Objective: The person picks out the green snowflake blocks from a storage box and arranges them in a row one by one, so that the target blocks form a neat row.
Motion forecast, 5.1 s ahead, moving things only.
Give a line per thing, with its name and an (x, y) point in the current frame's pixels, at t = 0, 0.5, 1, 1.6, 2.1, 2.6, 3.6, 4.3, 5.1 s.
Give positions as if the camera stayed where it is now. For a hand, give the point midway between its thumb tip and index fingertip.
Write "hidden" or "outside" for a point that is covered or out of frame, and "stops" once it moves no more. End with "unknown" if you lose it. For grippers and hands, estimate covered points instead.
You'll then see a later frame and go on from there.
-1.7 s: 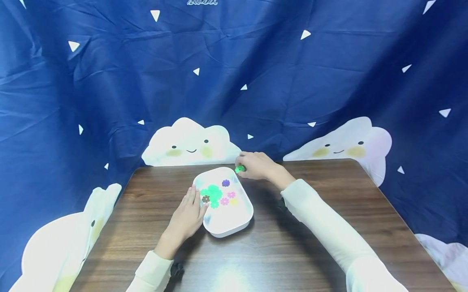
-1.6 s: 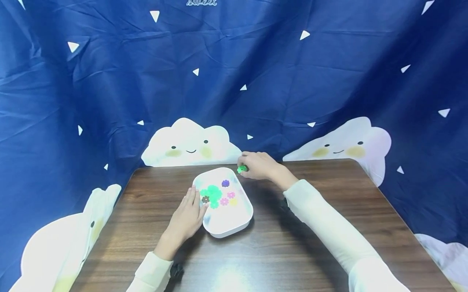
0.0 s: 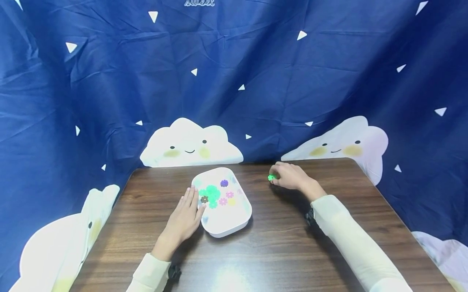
right hand: (276, 179) (276, 186) (276, 188) (269, 185) (249, 179) (229, 179) (204, 189) (208, 193) (209, 194)

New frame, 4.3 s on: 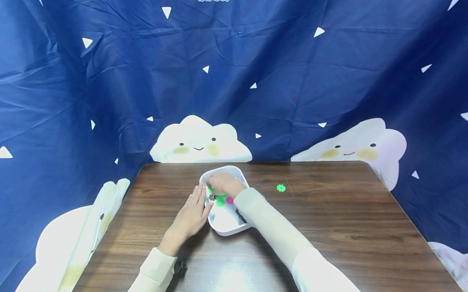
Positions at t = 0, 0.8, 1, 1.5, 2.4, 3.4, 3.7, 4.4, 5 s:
green snowflake block: (211, 191) (211, 191) (211, 189) (210, 184) (232, 174) (281, 168) (293, 170) (303, 179) (300, 188)
right hand: (216, 191) (217, 192) (216, 192) (215, 186) (235, 177) (285, 170) (297, 171) (308, 181) (305, 188)

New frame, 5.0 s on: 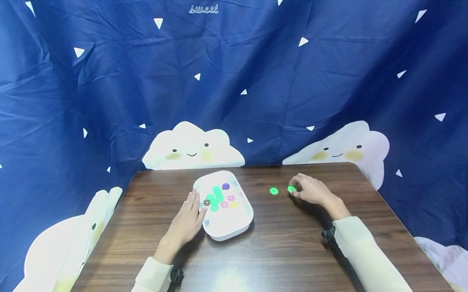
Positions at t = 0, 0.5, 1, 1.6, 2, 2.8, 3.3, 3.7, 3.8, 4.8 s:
right hand: (296, 190) (291, 190) (289, 190) (287, 190) (271, 186) (233, 183) (225, 185) (222, 187) (222, 187) (225, 192)

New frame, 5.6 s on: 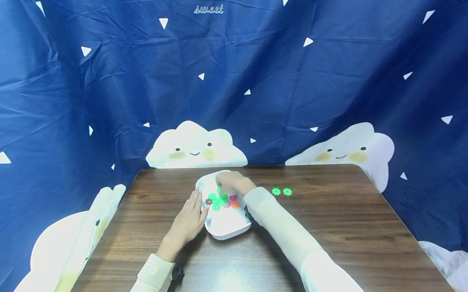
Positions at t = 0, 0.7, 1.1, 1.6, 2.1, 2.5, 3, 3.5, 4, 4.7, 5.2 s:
green snowflake block: (219, 190) (225, 182) (235, 179) (253, 180) (270, 181) (282, 179) (290, 182) (296, 185) (297, 189) stops
right hand: (225, 190) (229, 184) (239, 181) (258, 181) (275, 182) (286, 181) (295, 183) (300, 186) (302, 189) (302, 191) (295, 185)

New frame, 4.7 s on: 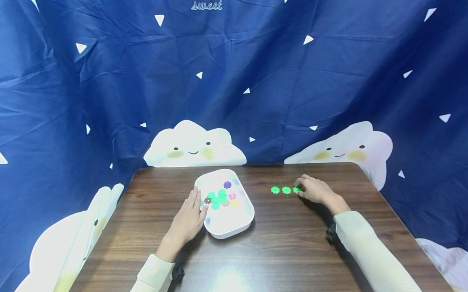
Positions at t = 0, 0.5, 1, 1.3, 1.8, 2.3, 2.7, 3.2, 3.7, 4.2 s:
right hand: (301, 189) (294, 184) (270, 184) (255, 184) (235, 184) (222, 183) (216, 188) (215, 193) (214, 196) (217, 197)

